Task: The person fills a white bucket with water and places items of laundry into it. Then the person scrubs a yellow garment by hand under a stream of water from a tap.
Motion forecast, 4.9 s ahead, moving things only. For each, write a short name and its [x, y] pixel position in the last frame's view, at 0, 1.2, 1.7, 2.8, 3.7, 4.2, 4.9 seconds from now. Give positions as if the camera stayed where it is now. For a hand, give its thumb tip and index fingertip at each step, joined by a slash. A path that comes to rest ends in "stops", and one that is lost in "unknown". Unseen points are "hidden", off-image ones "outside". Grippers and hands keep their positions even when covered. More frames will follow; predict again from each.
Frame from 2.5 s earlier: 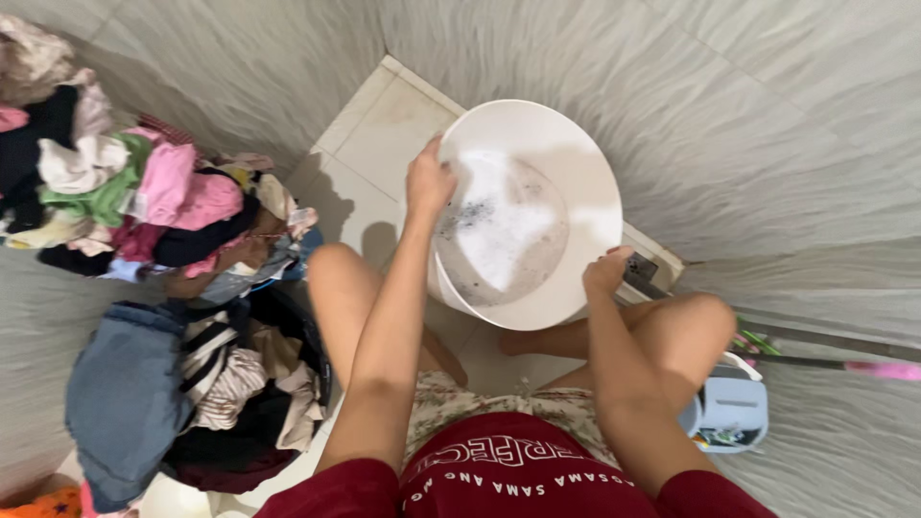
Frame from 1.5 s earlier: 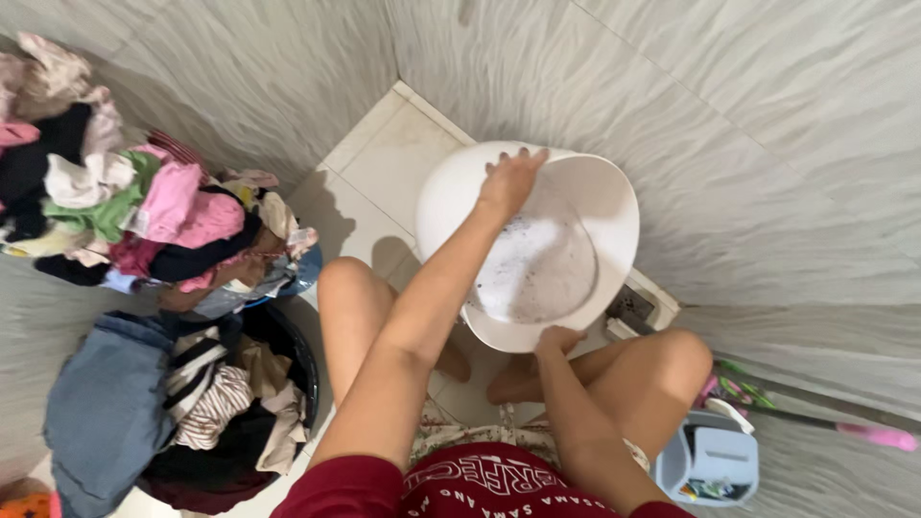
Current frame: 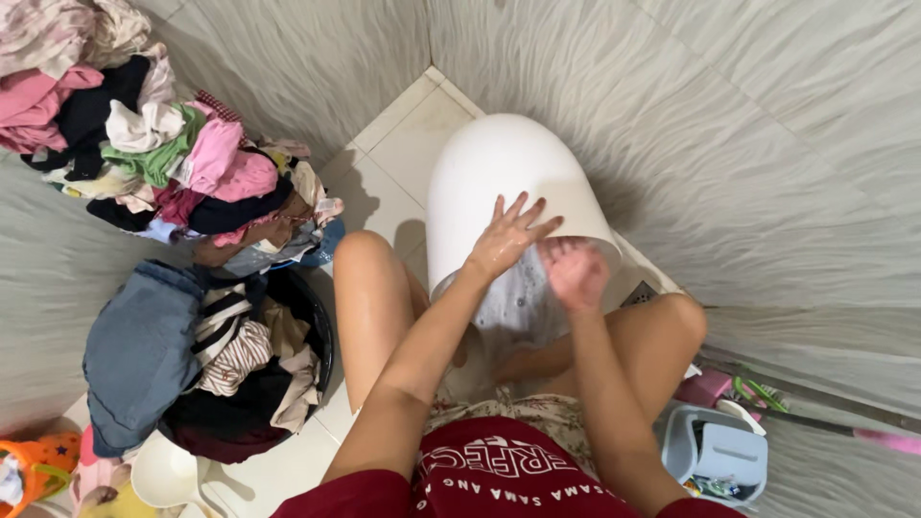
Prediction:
white plastic bucket: [515, 209] [481, 187] [475, 183] [471, 129] [453, 131] [466, 123] [466, 123]
left hand: [531, 234]/[560, 216] [430, 250]/[437, 210] [427, 251]/[432, 208] [438, 245]/[416, 205] [432, 216]/[412, 214] [449, 133]/[404, 124] outside
right hand: [590, 247]/[570, 232] [485, 240]/[479, 227] [482, 243]/[480, 230] [480, 243]/[480, 224] [440, 181]/[431, 173] outside outside

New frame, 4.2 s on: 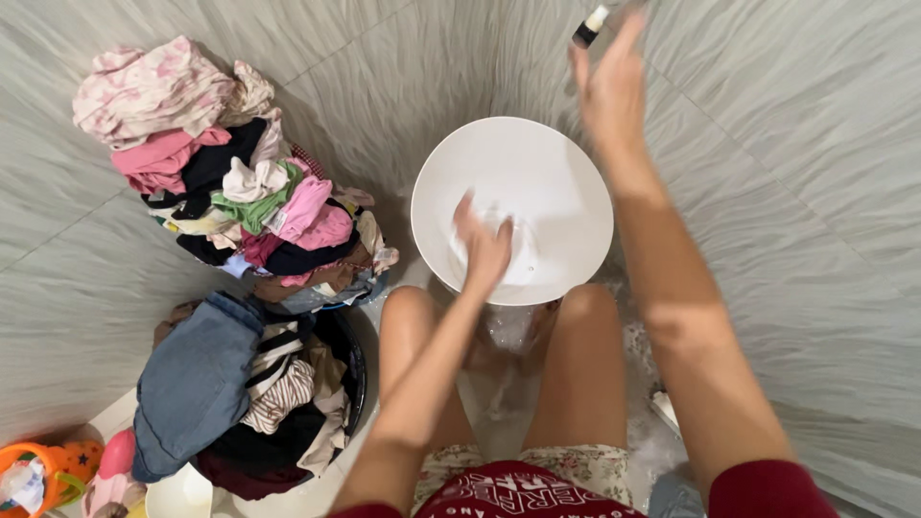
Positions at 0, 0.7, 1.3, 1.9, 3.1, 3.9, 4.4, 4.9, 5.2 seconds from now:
white plastic bucket: [512, 210] [512, 210] [512, 210] [512, 210] [512, 210] [515, 191] [533, 217] [509, 216] [489, 229]
left hand: [507, 223]/[463, 208] [575, 65]/[574, 77] [545, 86]/[543, 98] [502, 118]/[508, 120] [482, 171]/[484, 164] [460, 207]/[451, 182] [458, 290]/[430, 265] [468, 211]/[461, 167] [506, 215]/[528, 172]
right hand: [577, 47]/[620, 22] outside [567, 86]/[561, 88] [524, 103]/[516, 95] [521, 117]/[514, 120] [505, 289]/[484, 275] [506, 324]/[483, 303] [476, 244]/[460, 238] [460, 282]/[461, 278]

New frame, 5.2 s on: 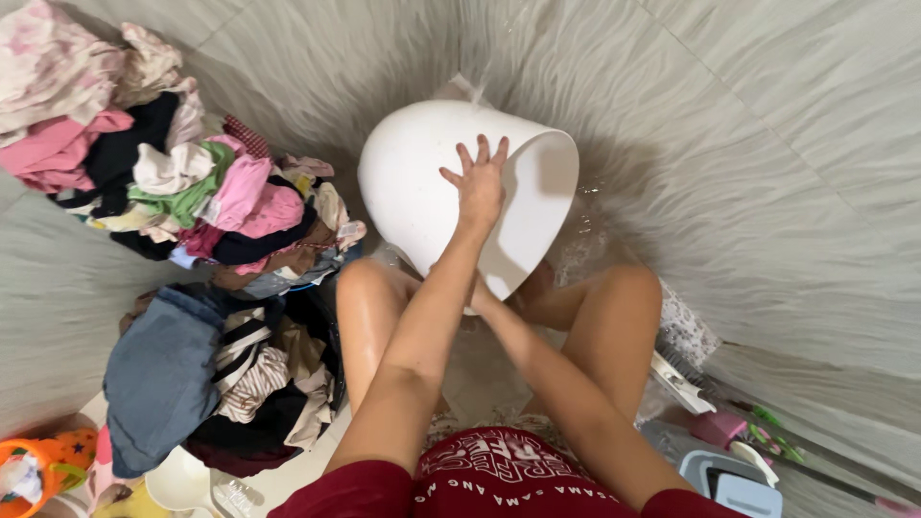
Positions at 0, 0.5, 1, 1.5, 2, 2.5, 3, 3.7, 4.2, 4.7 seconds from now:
white plastic bucket: [468, 199] [485, 175] [491, 186] [474, 190] [521, 205] [477, 191] [514, 205] [521, 257] [500, 198] [501, 200]
left hand: [480, 188]/[502, 138] [432, 220]/[386, 190] [448, 261]/[406, 237] [416, 234]/[372, 209] [476, 191]/[482, 131] [445, 226]/[385, 220] [441, 204]/[444, 151] [446, 250]/[465, 215] [435, 276]/[457, 265] [438, 282]/[440, 270]
right hand: [438, 262]/[440, 257] [521, 242]/[509, 241] [543, 262]/[524, 261] [504, 274]/[487, 266] [478, 279]/[481, 256] [533, 251]/[524, 237] [460, 297]/[452, 267] [535, 184]/[531, 179] [531, 219]/[525, 213] [520, 270]/[517, 253]

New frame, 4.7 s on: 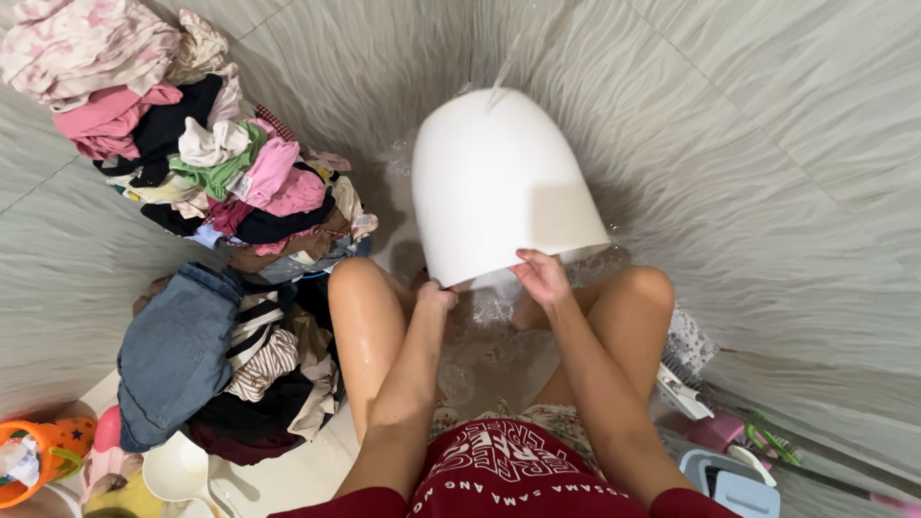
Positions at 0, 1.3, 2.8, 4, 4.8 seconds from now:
white plastic bucket: [504, 187] [497, 179] [488, 154] [500, 162] [495, 156]
left hand: [441, 269]/[443, 258] [445, 249]/[427, 236] [489, 103]/[497, 106] [496, 267]/[490, 268] [482, 256]/[486, 258]
right hand: [522, 253]/[518, 238] [477, 246]/[466, 224] [509, 118]/[502, 111] [509, 268]/[497, 264] [500, 248]/[495, 249]

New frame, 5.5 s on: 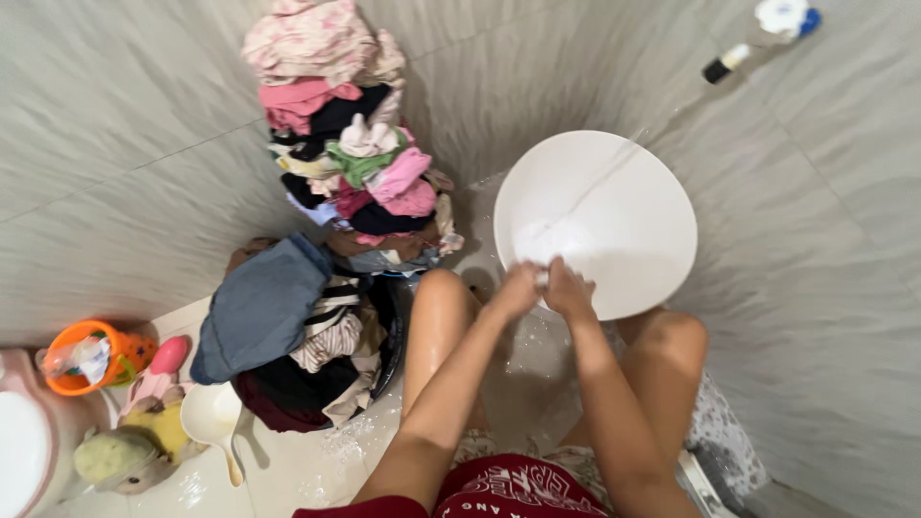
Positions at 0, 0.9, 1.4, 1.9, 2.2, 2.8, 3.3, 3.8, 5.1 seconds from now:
bundle of pink floral and coral clothes: [308, 60] [307, 36] [326, 50] [488, 130] [520, 208] [495, 201] [495, 201] hidden hidden
bundle of green, white and pink clothes: [381, 164] [381, 164] [381, 164] [381, 164] [381, 164] [381, 162] [482, 159] [486, 195] [486, 195]
bundle of black and cream patterned clothes: [353, 109] [353, 109] [353, 109] [353, 109] [353, 109] [353, 109] [353, 109] [353, 109] [421, 137]
left hand: [544, 287]/[547, 268] [336, 75]/[269, 60] [357, 101]/[317, 84] [505, 177]/[481, 163] [521, 224]/[513, 187] [411, 197]/[374, 154] [505, 213]/[494, 178] [512, 198]/[498, 154] [437, 159]/[389, 113]
right hand: [541, 288]/[554, 274] [351, 51]/[357, 44] [380, 78]/[388, 32] [534, 140]/[540, 112] [559, 204]/[590, 165] [416, 198]/[411, 140] [505, 202]/[522, 178] [501, 203]/[528, 164] [482, 132]/[480, 104]

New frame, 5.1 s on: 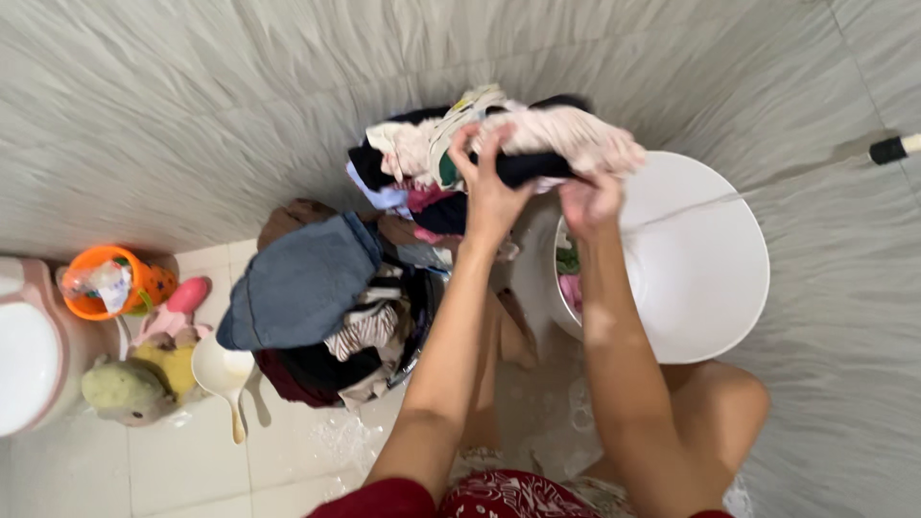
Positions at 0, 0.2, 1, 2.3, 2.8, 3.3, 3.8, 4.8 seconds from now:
bundle of black and cream patterned clothes: [518, 147] [495, 162] [494, 170] [589, 257] [579, 263] [566, 249] [670, 243] [631, 289]
left hand: [529, 175]/[495, 118] [520, 195]/[483, 120] [480, 178]/[451, 156] [618, 292]/[635, 255] [596, 312]/[600, 294] [523, 237]/[535, 245] [648, 248]/[631, 217] [408, 169]/[379, 189]
right hand: [585, 157]/[591, 124] [549, 175]/[538, 158] [542, 171]/[525, 159] [644, 301]/[665, 304] [550, 282]/[539, 250] [575, 246]/[587, 228] [692, 285]/[717, 284] [494, 154]/[525, 177]

